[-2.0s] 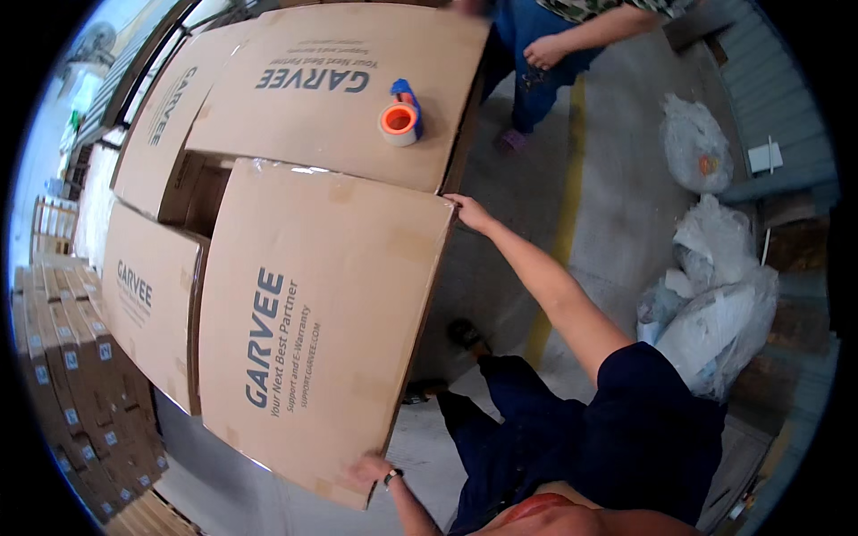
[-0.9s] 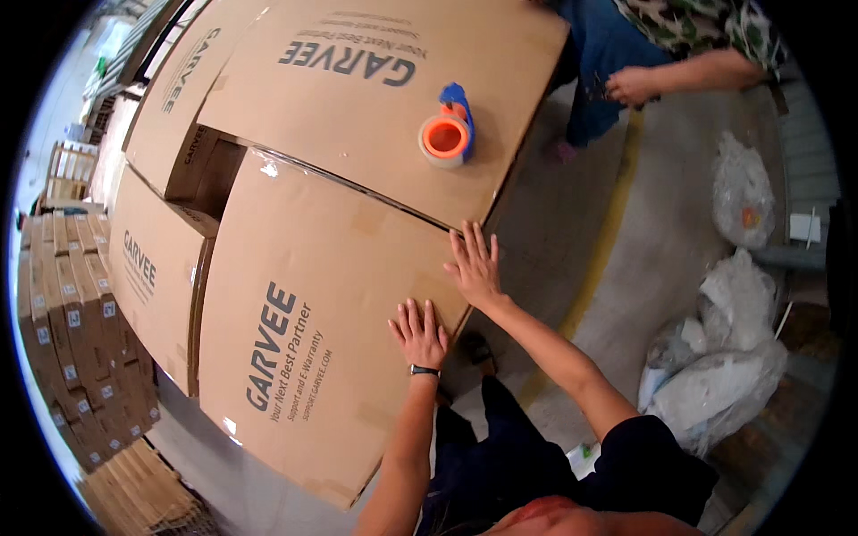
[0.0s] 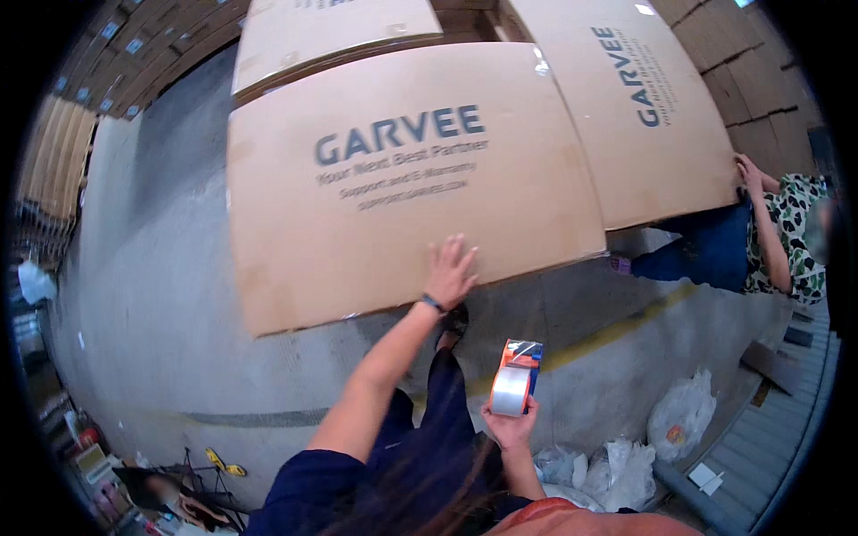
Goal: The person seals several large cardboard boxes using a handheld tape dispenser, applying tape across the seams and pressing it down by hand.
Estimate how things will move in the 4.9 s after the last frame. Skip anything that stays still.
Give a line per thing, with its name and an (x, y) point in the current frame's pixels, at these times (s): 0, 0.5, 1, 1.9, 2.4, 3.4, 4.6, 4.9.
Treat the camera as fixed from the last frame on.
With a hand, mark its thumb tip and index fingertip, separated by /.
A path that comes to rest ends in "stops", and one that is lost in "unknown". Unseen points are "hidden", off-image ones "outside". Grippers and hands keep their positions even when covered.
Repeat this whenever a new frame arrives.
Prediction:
blue and orange tape dispenser: (515, 381) (429, 388) (410, 399) (415, 420) (365, 297) (347, 300) (280, 322) (284, 333)
left hand: (473, 275)/(472, 249) (326, 325)/(330, 287) (333, 322)/(331, 287) (292, 342)/(288, 334) (285, 337)/(278, 335) (271, 341)/(250, 326) (300, 329)/(295, 319) (296, 327)/(295, 317)
right hand: (531, 395)/(514, 384) (462, 407)/(443, 382) (444, 411)/(428, 393) (446, 433)/(431, 414) (381, 319)/(376, 286) (369, 309)/(363, 299) (287, 341)/(294, 311) (292, 357)/(299, 327)

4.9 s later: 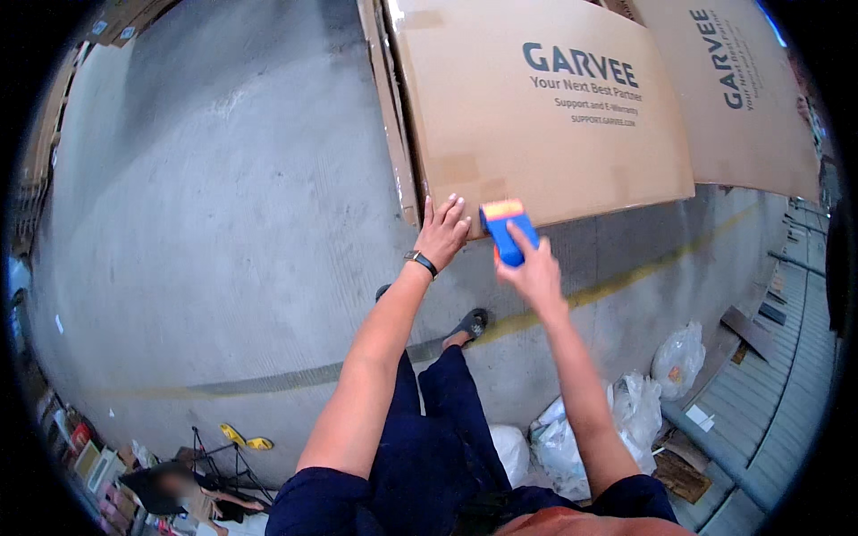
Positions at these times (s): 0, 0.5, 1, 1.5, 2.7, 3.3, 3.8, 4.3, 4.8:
blue and orange tape dispenser: (509, 232) (499, 261) (536, 313) (618, 184) (610, 292) (679, 174) (660, 229) (630, 246) (666, 267)
left hand: (464, 234)/(468, 221) (458, 243)/(465, 223) (506, 255)/(504, 202) (559, 218)/(567, 185) (579, 228)/(582, 186) (631, 203)/(636, 183) (628, 204)/(634, 182) (636, 204)/(642, 184) (636, 206)/(638, 177)
right hand: (500, 264)/(513, 227) (486, 289)/(499, 257) (538, 324)/(551, 300) (612, 204)/(617, 180) (613, 293)/(610, 275) (677, 188)/(677, 171) (660, 249)/(659, 229) (629, 259)/(629, 242) (680, 268)/(668, 263)

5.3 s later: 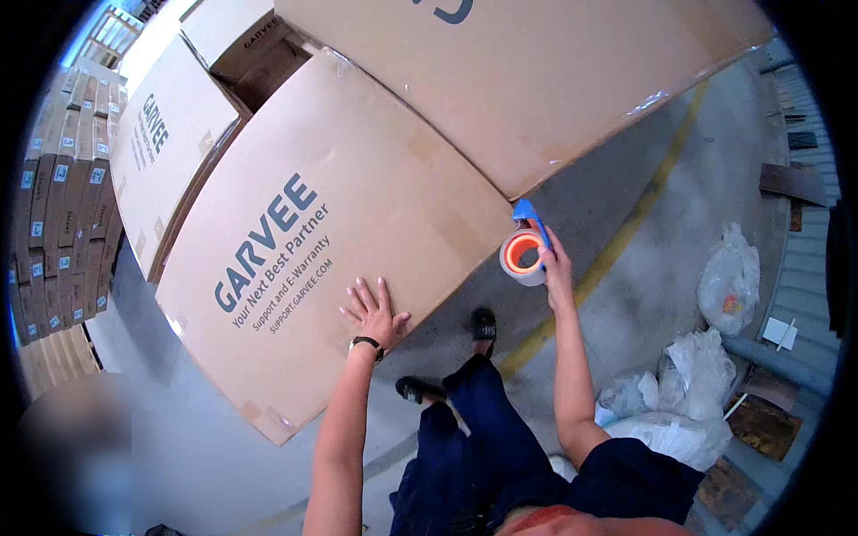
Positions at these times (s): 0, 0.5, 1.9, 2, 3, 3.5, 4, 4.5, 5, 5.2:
blue and orange tape dispenser: (527, 247) (479, 317) (535, 347) (535, 346) (517, 297) (488, 296) (486, 284) (410, 351) (404, 358) (350, 400)
left hand: (408, 317)/(378, 280) (411, 320)/(383, 280) (518, 331)/(514, 333) (517, 332)/(511, 331) (514, 210)/(504, 202) (516, 205)/(520, 198) (503, 230)/(511, 223) (320, 313)/(309, 281) (303, 397)/(291, 345) (302, 396)/(289, 343)
right hand: (539, 245)/(542, 227) (501, 317)/(497, 298) (537, 398)/(552, 354) (539, 401)/(553, 356) (518, 321)/(531, 293) (490, 316)/(504, 292) (497, 298)/(503, 276) (410, 365)/(434, 341) (410, 374)/(426, 351) (354, 417)/(373, 396)

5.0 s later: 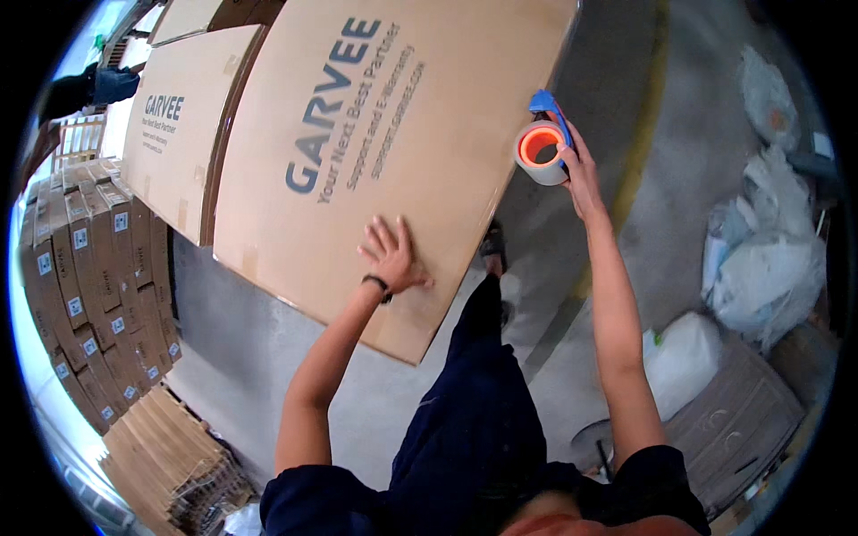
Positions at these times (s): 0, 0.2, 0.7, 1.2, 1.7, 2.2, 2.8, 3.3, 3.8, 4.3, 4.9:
blue and orange tape dispenser: (544, 139) (500, 229) (441, 368) (431, 367) (369, 353) (355, 376) (478, 398) (520, 393) (591, 308) (601, 329) (553, 412)
left hand: (430, 284)/(395, 218) (428, 281)/(392, 214) (415, 304)/(419, 246) (377, 324)/(404, 324) (374, 327)/(400, 316) (381, 327)/(402, 309) (462, 263)/(476, 240) (507, 170)/(517, 142) (566, 20)/outside (532, 78)/(538, 54) (404, 339)/(401, 315)
right hand: (562, 147)/(562, 127) (515, 247)/(525, 214) (450, 380)/(459, 351) (427, 385)/(447, 362) (365, 370)/(380, 349) (361, 383)/(372, 364) (484, 413)/(493, 394) (530, 410)/(533, 391) (612, 322)/(601, 310) (622, 343)/(609, 336) (572, 419)/(559, 413)

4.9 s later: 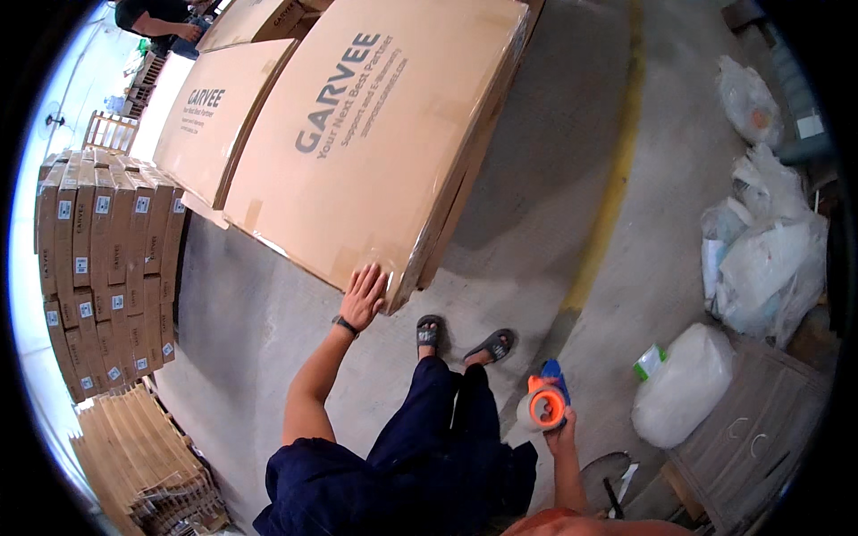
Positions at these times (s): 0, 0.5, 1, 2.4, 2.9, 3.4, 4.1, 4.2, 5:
blue and orange tape dispenser: (546, 399) (543, 333) (424, 305) (418, 316) (346, 317) (498, 352) (403, 156) (437, 178) (482, 65)
left hand: (384, 299)/(382, 272) (370, 308)/(394, 289) (371, 306)/(390, 281) (370, 304)/(386, 279) (370, 304)/(388, 280) (376, 304)/(391, 268) (449, 246)/(405, 214) (447, 247)/(404, 215) (448, 171)/(409, 175)
right hand: (568, 406)/(554, 401) (547, 352)/(542, 339) (427, 320)/(436, 293) (421, 330)/(429, 306) (348, 320)/(358, 298) (495, 368)/(504, 338) (423, 186)/(408, 157) (455, 210)/(438, 177) (505, 82)/(480, 55)

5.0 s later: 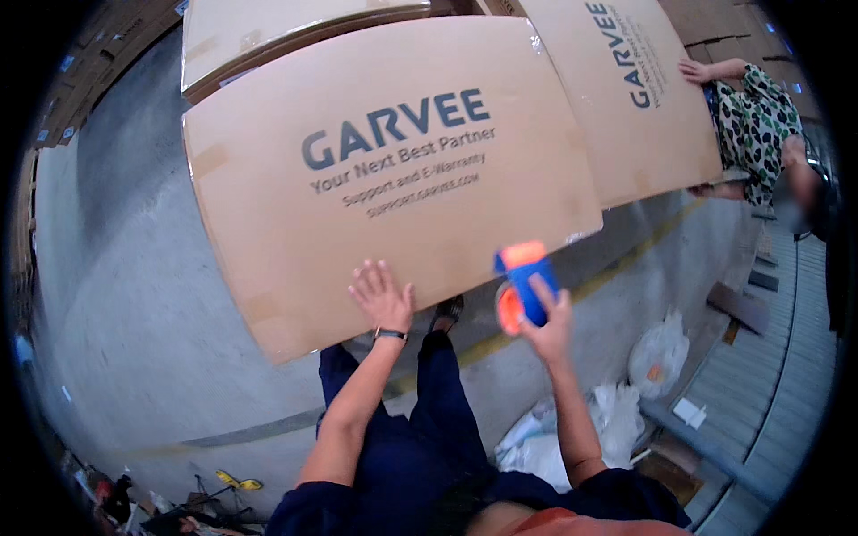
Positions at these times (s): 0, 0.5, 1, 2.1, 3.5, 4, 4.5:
blue and orange tape dispenser: (526, 285) (539, 208) (511, 270) (283, 387) (285, 384) (333, 464) (332, 424)
large GARVEE cardboard box: (399, 174) (399, 174) (399, 174) (399, 174) (399, 174) (390, 188) (377, 179)
left hand: (409, 286)/(378, 259) (408, 275)/(376, 257) (432, 264)/(389, 244) (282, 494)/(285, 494) (182, 135)/(189, 136) (227, 119)/(221, 124) (215, 112)/(212, 128)
right hand: (520, 319)/(535, 281) (530, 231)/(537, 200) (502, 271)/(510, 259) (297, 402)/(280, 372) (283, 403)/(309, 393) (328, 473)/(345, 466) (341, 446)/(339, 430)

